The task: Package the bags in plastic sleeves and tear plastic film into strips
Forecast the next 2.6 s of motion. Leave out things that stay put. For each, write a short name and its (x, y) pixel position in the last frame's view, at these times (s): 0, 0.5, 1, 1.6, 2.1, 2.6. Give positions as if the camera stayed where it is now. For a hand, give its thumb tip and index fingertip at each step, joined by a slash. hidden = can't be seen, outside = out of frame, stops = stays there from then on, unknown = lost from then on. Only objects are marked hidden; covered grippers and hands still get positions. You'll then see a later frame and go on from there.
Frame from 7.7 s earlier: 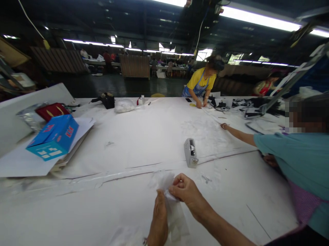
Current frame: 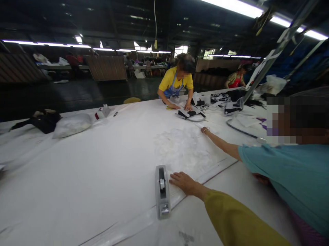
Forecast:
translucent plastic film strip: hidden (185, 193) outside hidden hidden hidden
right hand: (180, 187)/(172, 181) (191, 202)/(188, 204) outside unknown

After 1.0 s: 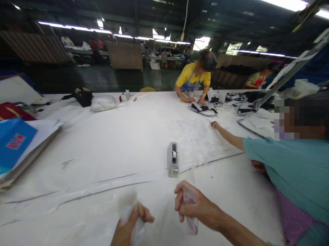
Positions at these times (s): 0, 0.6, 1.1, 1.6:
bunch of translucent plastic strips: (131, 215) outside outside outside
translucent plastic film strip: (189, 205) outside outside hidden
left hand: (141, 202)/(146, 220) outside outside outside
right hand: (181, 212)/(178, 196) outside outside outside

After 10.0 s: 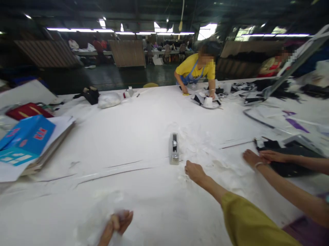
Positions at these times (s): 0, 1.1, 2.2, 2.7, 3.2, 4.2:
translucent plastic film strip: (188, 163) outside hidden hidden hidden hidden
right hand: (188, 170)/(187, 174) (107, 243)/(110, 240) unknown

